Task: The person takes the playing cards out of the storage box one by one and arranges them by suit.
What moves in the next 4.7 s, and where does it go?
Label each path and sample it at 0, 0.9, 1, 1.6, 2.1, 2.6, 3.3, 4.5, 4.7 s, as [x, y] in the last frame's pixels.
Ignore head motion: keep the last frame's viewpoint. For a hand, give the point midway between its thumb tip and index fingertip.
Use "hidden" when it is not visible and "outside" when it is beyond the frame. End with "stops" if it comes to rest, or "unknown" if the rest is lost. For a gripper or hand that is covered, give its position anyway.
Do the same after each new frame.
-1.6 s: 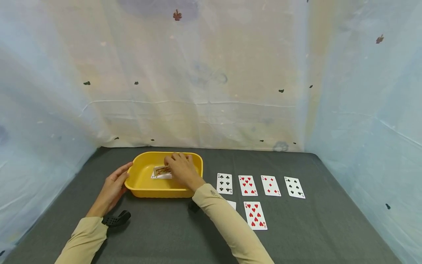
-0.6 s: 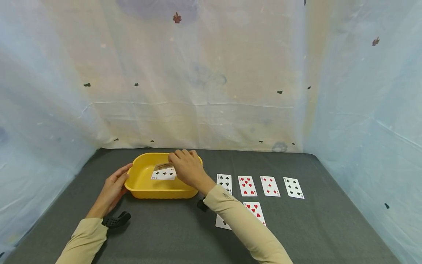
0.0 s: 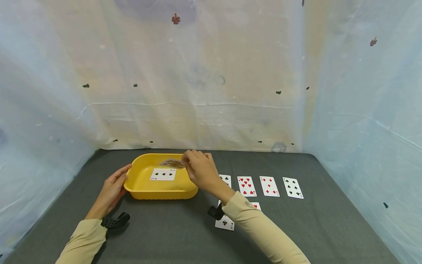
queen of diamonds playing card: [172, 164] [211, 165] [214, 166] [246, 174] [270, 187] [281, 205] [280, 214] stops
right hand: [179, 163] [216, 167] [220, 168] [252, 176] [276, 189] [286, 205] [285, 216] stops

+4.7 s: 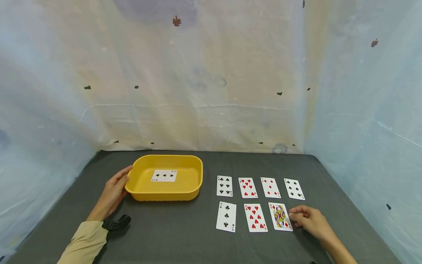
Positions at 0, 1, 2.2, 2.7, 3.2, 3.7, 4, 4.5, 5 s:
right hand: [288, 215] [265, 195] [220, 175] [197, 172] [186, 167] [177, 164] [171, 164] [166, 167] [166, 170]

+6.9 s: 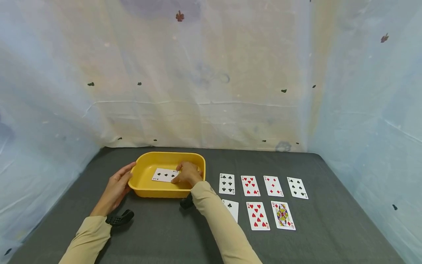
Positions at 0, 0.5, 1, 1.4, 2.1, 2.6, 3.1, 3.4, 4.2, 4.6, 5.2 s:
three of spades playing card: [166, 175] [165, 176] [164, 177] [163, 177] [162, 169] [160, 168] [164, 160] [165, 160] [179, 156] [190, 156] [203, 159]
right hand: [171, 177] [171, 179] [171, 178] [171, 172] [168, 165] [168, 164] [170, 164] [171, 164] [183, 162] [196, 162] [210, 166]

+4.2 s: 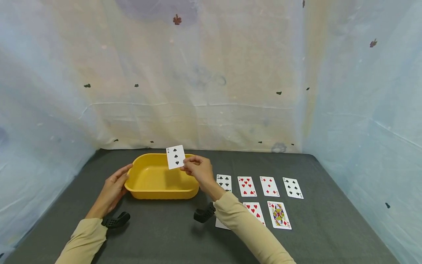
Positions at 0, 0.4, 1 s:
three of spades playing card: [176, 157] [188, 157] [201, 160]
right hand: [180, 163] [193, 163] [207, 166]

